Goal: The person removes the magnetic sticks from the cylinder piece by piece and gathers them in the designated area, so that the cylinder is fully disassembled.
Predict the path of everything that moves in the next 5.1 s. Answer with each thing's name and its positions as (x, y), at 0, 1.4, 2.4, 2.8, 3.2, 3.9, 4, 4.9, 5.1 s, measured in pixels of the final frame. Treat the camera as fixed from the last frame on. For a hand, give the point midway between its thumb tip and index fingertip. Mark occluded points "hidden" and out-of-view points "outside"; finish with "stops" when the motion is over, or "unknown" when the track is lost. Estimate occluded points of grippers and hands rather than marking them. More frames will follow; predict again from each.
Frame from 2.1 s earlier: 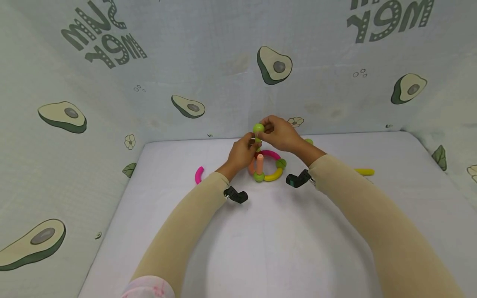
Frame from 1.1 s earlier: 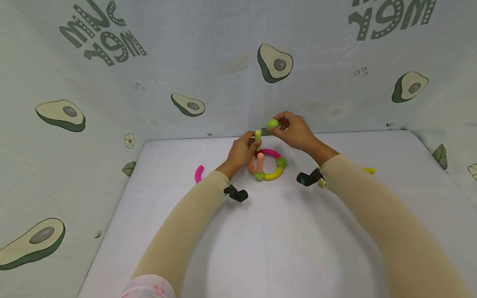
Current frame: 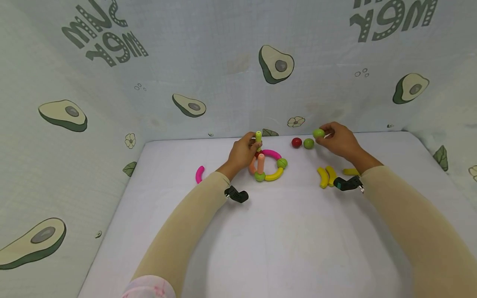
green magnetic ball: (319, 134) (321, 144) stops
straight peach magnetic stick: (261, 163) (261, 163) (261, 163) (261, 163) (261, 163) (262, 164) (262, 163) (267, 165) (270, 166)
left hand: (269, 139) (268, 140) (260, 160) (269, 172) (269, 175) stops
right hand: (329, 134) (332, 143) (296, 156) (278, 168) (268, 171) (269, 174) (269, 174) (282, 172) (288, 171)

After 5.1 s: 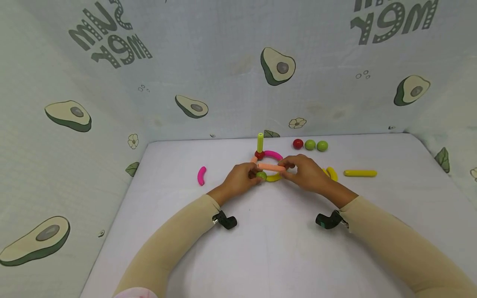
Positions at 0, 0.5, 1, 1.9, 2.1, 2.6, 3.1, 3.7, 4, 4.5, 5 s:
straight peach magnetic stick: (271, 167) (292, 164) (311, 161) (337, 162) (342, 163) (353, 163) (357, 165) stops
left hand: (271, 177) (271, 177) (271, 176) (271, 176) (271, 176) (271, 176) (271, 176) (271, 176) (271, 175) (262, 160) (265, 154)
right hand: (290, 172) (308, 169) (329, 165) (358, 163) (362, 163) (375, 163) (382, 163) (382, 163) (370, 153) (333, 146) (302, 148)

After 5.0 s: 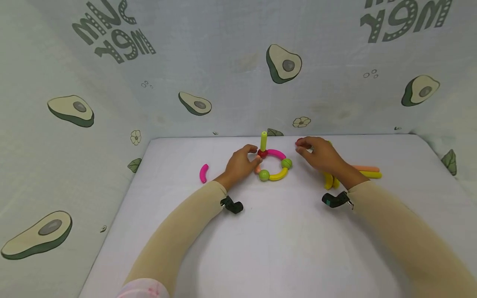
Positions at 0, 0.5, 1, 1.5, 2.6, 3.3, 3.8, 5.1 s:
straight lime magnetic stick: (263, 142) (263, 142) (263, 142) (263, 143) (269, 142) (297, 148) (316, 146) (349, 151)
right hand: (306, 148) (287, 149) (273, 150) (272, 150) (285, 147) (315, 149) (334, 148) (370, 153)

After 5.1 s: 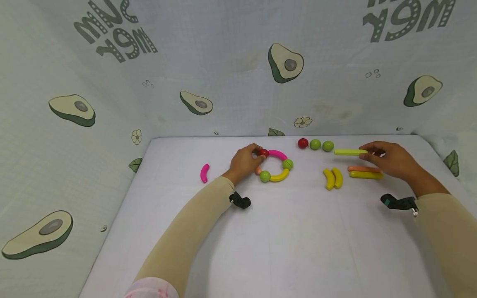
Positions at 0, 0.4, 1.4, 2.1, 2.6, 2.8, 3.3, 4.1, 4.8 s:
straight lime magnetic stick: (351, 151) (359, 155) (364, 164) stops
curved peach magnetic stick: (259, 170) (259, 170) (259, 170) (259, 170) (259, 170) (258, 166) (259, 166) (250, 168) (247, 171)
left hand: (272, 154) (272, 154) (272, 154) (268, 153) (269, 165) (269, 167) (270, 169) (268, 172) (260, 173)
right hand: (372, 154) (381, 156) (388, 162) (359, 153) (316, 162) (304, 165) (293, 168) stops

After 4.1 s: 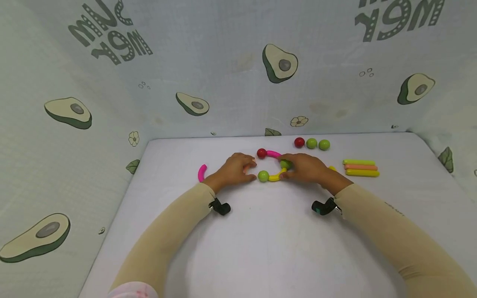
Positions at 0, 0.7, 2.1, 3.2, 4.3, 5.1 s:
curved peach magnetic stick: (247, 168) (243, 171) (220, 168) (197, 170) stops
left hand: (265, 172) (257, 173) (231, 170) (208, 172) (214, 170) (251, 175)

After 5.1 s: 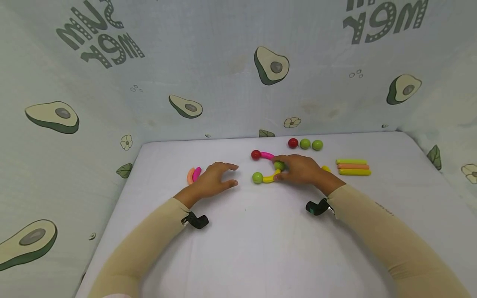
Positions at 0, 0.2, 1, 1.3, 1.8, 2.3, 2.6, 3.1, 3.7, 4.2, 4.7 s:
green magnetic ball: (257, 178) (257, 178) (258, 178) (258, 178) (258, 178) (257, 179) (253, 179) (246, 172) (232, 163) (222, 156) (214, 152)
left hand: (246, 176) (252, 177) (267, 176) (268, 177) (268, 178) (267, 180) (264, 180) (256, 172) (242, 162) (231, 156) (223, 151)

